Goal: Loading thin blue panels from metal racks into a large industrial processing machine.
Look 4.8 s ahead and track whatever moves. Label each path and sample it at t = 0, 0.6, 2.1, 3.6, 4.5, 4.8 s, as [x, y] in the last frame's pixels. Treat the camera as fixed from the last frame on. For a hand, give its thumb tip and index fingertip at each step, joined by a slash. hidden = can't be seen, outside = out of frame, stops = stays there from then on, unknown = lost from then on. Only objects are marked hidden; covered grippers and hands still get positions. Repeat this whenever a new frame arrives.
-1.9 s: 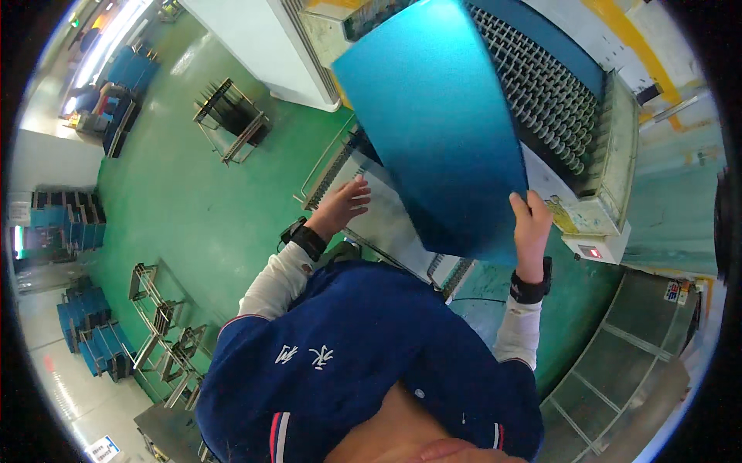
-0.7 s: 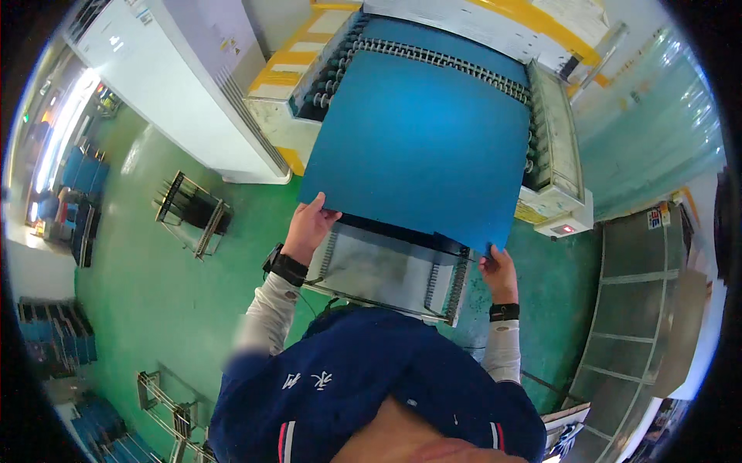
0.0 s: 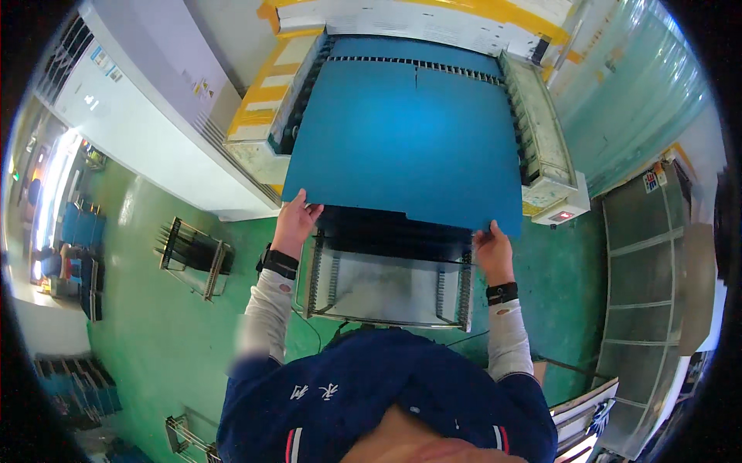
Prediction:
thin blue panel: [354, 131] [359, 123] [370, 133] stops
thin blue panel: [464, 145] [468, 135] [467, 124] [466, 127] [466, 127] hidden
left hand: [304, 191]/[305, 186] [305, 185]/[307, 181] [299, 186]/[306, 182] [333, 319]/[331, 316] [341, 324]/[340, 318] [341, 322]/[339, 318]
right hand: [496, 223]/[491, 226] [500, 206]/[497, 210] [499, 187]/[495, 192] [424, 267]/[426, 263] stops

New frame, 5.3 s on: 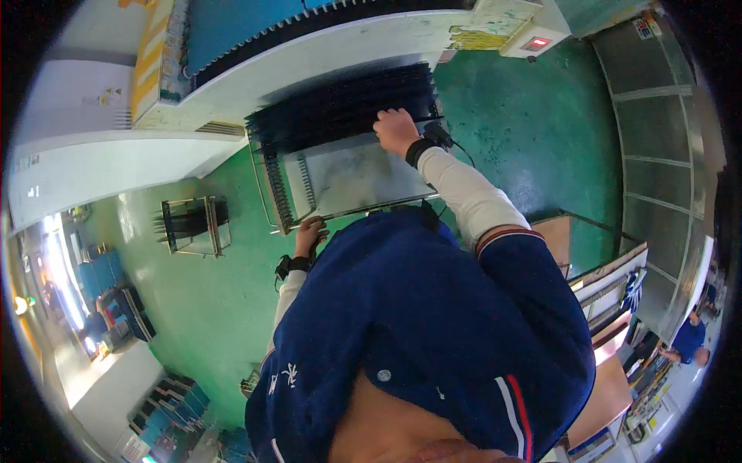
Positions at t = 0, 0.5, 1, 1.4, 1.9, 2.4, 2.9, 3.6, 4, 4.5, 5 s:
left hand: [318, 221]/[319, 216] [318, 224]/[317, 218] [319, 221]/[319, 217] [320, 222]/[319, 217] [320, 221]/[319, 217] [323, 222]/[321, 219] [328, 223]/[324, 222] [338, 215]/[333, 223] [342, 208]/[340, 213] [340, 211]/[340, 215] [339, 211]/[334, 213]
right hand: [384, 134]/[383, 133] [384, 136]/[384, 133] [384, 135]/[384, 133] [384, 133]/[385, 131] [382, 131]/[386, 130] [384, 131]/[388, 129] [386, 129]/[390, 128] [393, 123]/[397, 116] stops

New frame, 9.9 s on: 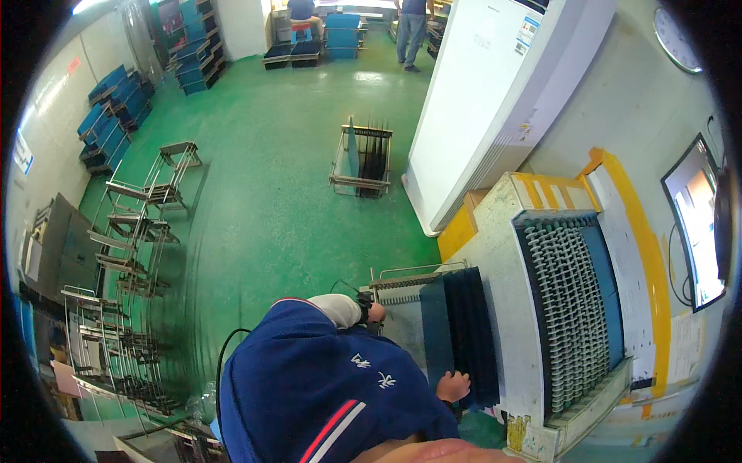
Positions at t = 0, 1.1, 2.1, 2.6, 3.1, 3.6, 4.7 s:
thin blue panel: [436, 326] [436, 326] [442, 331] [439, 334] [448, 333] [536, 312] [536, 313]
thin blue panel: [448, 329] [448, 329] [448, 329] [444, 335] [452, 335] [539, 317] [540, 319]
left hand: [376, 321]/[375, 320] [373, 324]/[374, 321] [414, 315]/[412, 313] [401, 317]/[400, 313] [403, 307]/[401, 304] [442, 318]/[439, 311] [479, 286]/[482, 293]
right hand: [450, 375]/[456, 375] [452, 374]/[457, 376] [460, 376]/[464, 379] [452, 377]/[456, 380] [468, 380]/[471, 385] [524, 379]/[525, 380] [545, 364]/[535, 359]

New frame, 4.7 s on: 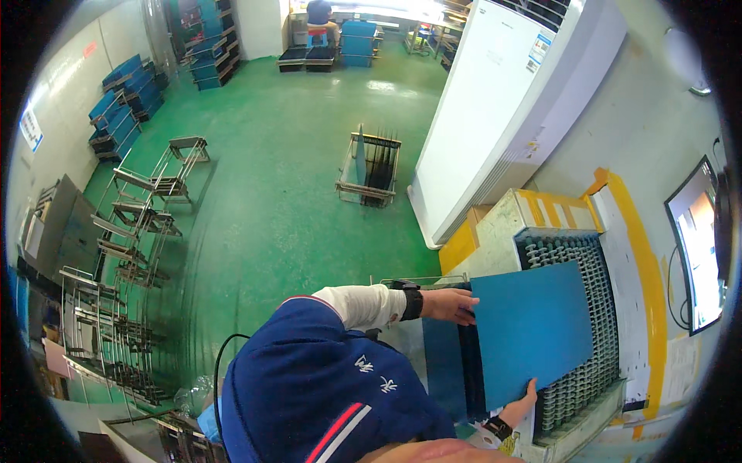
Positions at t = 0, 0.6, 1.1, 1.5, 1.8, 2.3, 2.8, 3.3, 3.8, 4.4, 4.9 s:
thin blue panel: [532, 330] [537, 315] [543, 308] [557, 303] [565, 297] [571, 292] [577, 286] stops
thin blue panel: [536, 336] [544, 377] [557, 385] [573, 385] [585, 380] [593, 372] [596, 354] stops
left hand: [477, 300]/[479, 307] [490, 301]/[493, 303] [490, 306]/[487, 303] [502, 280]/[503, 281] [511, 273]/[512, 274] [524, 265]/[520, 269] [508, 281]/[505, 283] [422, 295]/[419, 296] [378, 311]/[375, 312] [361, 302]/[359, 302] [347, 307]/[346, 307]
right hand: [538, 381]/[528, 376] [504, 431]/[495, 427] [500, 445]/[508, 440] [512, 440]/[509, 439] [528, 430]/[524, 429] [541, 422]/[536, 419] [547, 408]/[544, 407] [501, 376]/[506, 373] [453, 374]/[466, 366] [449, 376]/[463, 367] [455, 369]/[461, 366]

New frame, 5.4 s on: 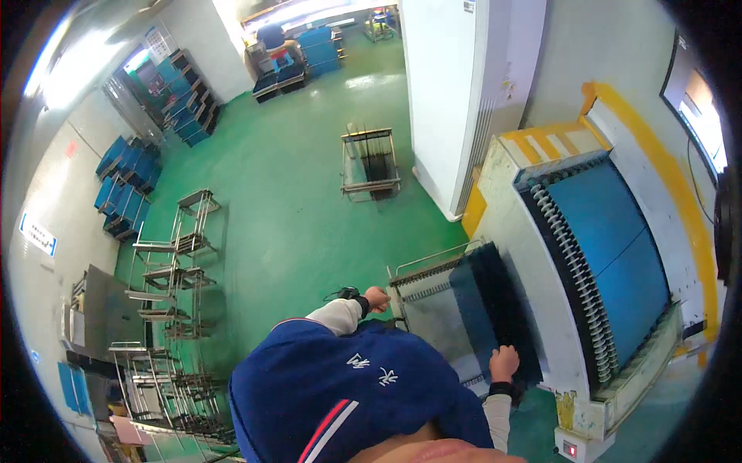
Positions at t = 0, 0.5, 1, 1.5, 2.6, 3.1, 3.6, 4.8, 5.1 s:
left hand: [389, 298]/[388, 299] [405, 294]/[405, 294] [403, 283]/[400, 279] stops

